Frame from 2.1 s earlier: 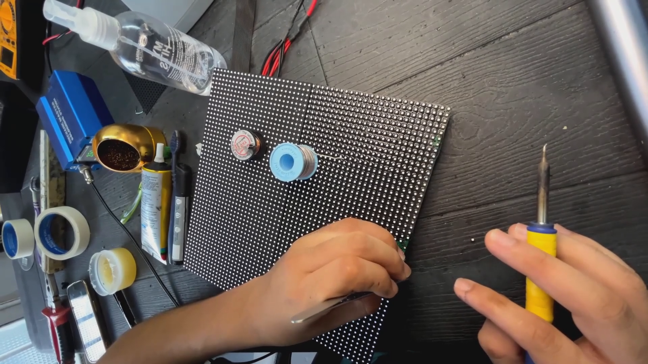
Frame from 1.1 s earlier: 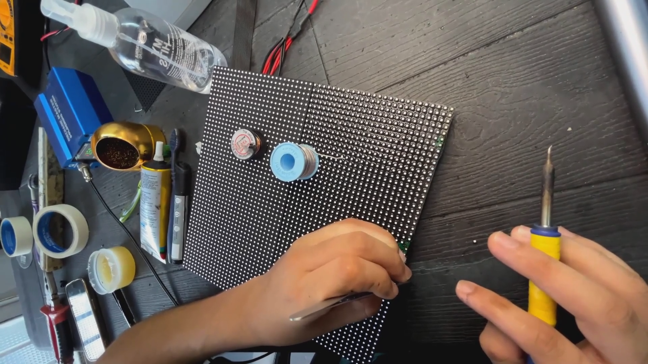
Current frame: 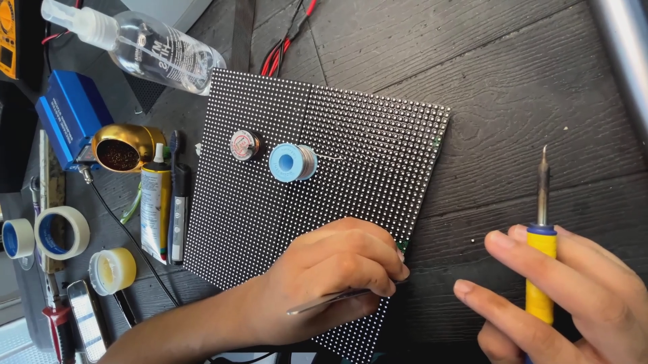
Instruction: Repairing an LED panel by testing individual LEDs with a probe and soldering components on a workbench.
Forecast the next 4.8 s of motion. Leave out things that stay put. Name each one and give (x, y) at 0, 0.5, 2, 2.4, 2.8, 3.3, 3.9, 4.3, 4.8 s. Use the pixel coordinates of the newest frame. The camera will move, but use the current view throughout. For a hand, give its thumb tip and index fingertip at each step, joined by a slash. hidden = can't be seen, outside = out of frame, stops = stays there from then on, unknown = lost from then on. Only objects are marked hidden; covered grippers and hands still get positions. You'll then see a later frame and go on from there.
yellow and blue soldering iron: (541, 247) (542, 248) (447, 331) (450, 339) (452, 357) outside outside (463, 363) (476, 362)
perforated metal tweezers: (331, 298) (333, 302) (332, 281) (217, 206) (228, 208) (241, 264) (245, 280) stops
blue spool of solder wire: (293, 163) (293, 163) (293, 163) (254, 181) (270, 182) (287, 248) (288, 270) stops
left hand: (379, 299)/(386, 292) (385, 296)/(389, 295) (358, 302)/(358, 270) (257, 202)/(239, 172) (271, 221)/(254, 178) (285, 287)/(273, 247) (290, 297)/(259, 274) (287, 293)/(261, 277) (288, 290)/(260, 280)
right hand: (502, 296)/(465, 284) (505, 303)/(462, 284) outside outside outside outside outside outside outside

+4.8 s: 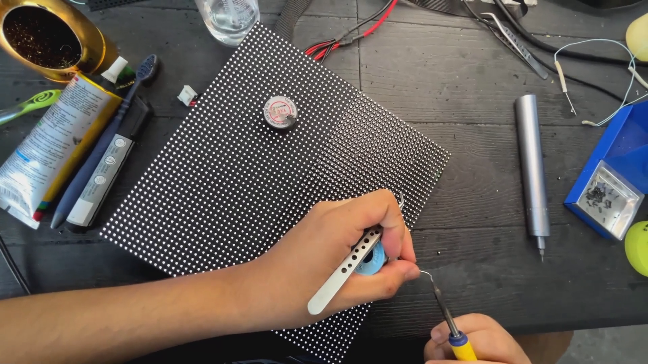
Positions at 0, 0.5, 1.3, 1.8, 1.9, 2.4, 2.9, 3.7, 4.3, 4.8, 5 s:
yellow and blue soldering iron: (464, 351) (465, 352) (465, 351) (465, 351) (466, 351) (464, 351) (464, 351) (464, 349) (463, 349) outside outside
perforated metal tweezers: (352, 262) (352, 262) (351, 262) (351, 262) (351, 262) (351, 264) (350, 265) (352, 266) (351, 266) (334, 297) hidden
blue spool of solder wire: (371, 259) (371, 259) (370, 259) (369, 259) (369, 259) (370, 260) (370, 261) (371, 263) (370, 262) (354, 289) (217, 222)
left hand: (414, 269)/(387, 257) (415, 270)/(387, 257) (412, 274)/(387, 258) (412, 272)/(387, 256) (413, 272)/(386, 257) (413, 273)/(388, 260) (414, 275)/(388, 259) (416, 278)/(387, 263) (414, 280)/(387, 264) (409, 323)/(381, 301) unknown
right hand: outside/(430, 359) outside/(439, 338) outside/(426, 361) outside/(433, 355) outside/(435, 346) outside/(430, 357) stops

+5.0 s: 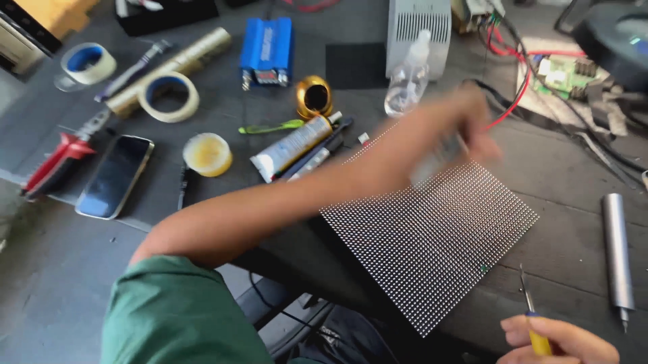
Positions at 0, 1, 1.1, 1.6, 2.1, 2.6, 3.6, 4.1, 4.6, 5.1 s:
yellow and blue soldering iron: (540, 342) (298, 95) (296, 93) (289, 92) (291, 93) (284, 99) (461, 336) (454, 349) (453, 353) (413, 341)
perforated metal tweezers: (439, 159) (278, 69) (279, 67) (279, 70) (278, 74) (278, 75) (239, 31) (314, 72) (320, 81) (274, 60)
blue spool of solder wire: (451, 152) hidden hidden hidden hidden hidden (232, 31) (307, 66) (313, 73) (266, 50)
left hand: (484, 144)/(472, 143) (287, 72)/(278, 69) (286, 72)/(279, 69) (273, 74)/(278, 71) (280, 78)/(278, 75) (282, 78)/(278, 75) (266, 28)/(250, 28) (339, 79)/(324, 71) (341, 77)/(330, 77) (290, 65)/(284, 57)
right hand: (543, 353)/(544, 323) (278, 73)/(293, 98) (278, 72)/(289, 97) (267, 77)/(284, 103) (273, 77)/(284, 99) (265, 84)/(276, 104) outside/(487, 312) (447, 356)/(460, 338) (442, 360)/(461, 354) (389, 340)/(413, 310)

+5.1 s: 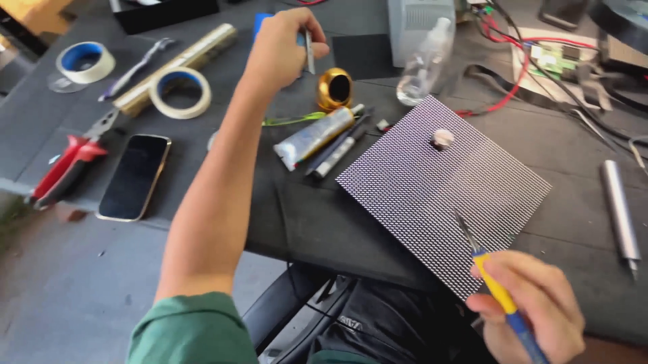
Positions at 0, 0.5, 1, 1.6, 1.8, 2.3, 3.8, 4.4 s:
yellow and blue soldering iron: (497, 290) (385, 109) (358, 82) (348, 80) (352, 77) (343, 85) (347, 77) (354, 81)
perforated metal tweezers: (309, 49) (316, 63) (316, 68) (307, 52) (301, 41) (317, 65) stops
blue spool of solder wire: (301, 39) (307, 54) (310, 58) (298, 42) (290, 31) (310, 54) stops
left hand: (324, 53)/(320, 46) (325, 65)/(316, 58) (307, 61)/(316, 61) (310, 61)/(309, 52) (315, 41)/(302, 40) (318, 69)/(318, 64) (325, 65)/(318, 61) (327, 65)/(316, 63)
right hand: (473, 292)/(490, 263) (371, 95)/(360, 102) (340, 85)/(342, 88) (330, 82)/(338, 87) (339, 77)/(340, 82) (332, 89)/(335, 87) (333, 64)/(345, 81) (341, 72)/(347, 85)

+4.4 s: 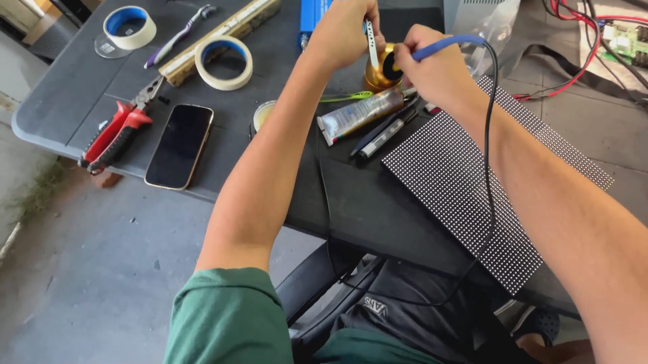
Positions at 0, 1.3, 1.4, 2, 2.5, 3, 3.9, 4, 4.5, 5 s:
yellow and blue soldering iron: (411, 58) (415, 46) (419, 45) (560, 120) outside outside (522, 250) (466, 217) (305, 92) (535, 153)
perforated metal tweezers: (371, 40) (380, 43) (379, 45) (446, 88) (525, 139) (545, 166) outside outside outside outside
blue spool of solder wire: (366, 27) (374, 31) (374, 34) outside (538, 138) (555, 161) outside outside outside hidden
left hand: (380, 39)/(370, 37) (387, 47)/(381, 37) (386, 47)/(380, 37) outside/(387, 1) (575, 153)/(575, 144) (580, 168)/(600, 175) (359, 6)/outside (328, 1)/outside outside outside
right hand: (397, 47)/(403, 61) (409, 38)/(409, 58) (414, 31)/(413, 51) (534, 131)/(564, 107) outside (637, 276)/outside (536, 264)/(523, 233) (476, 230)/(462, 208) (294, 101)/(295, 101) (529, 171)/(532, 138)

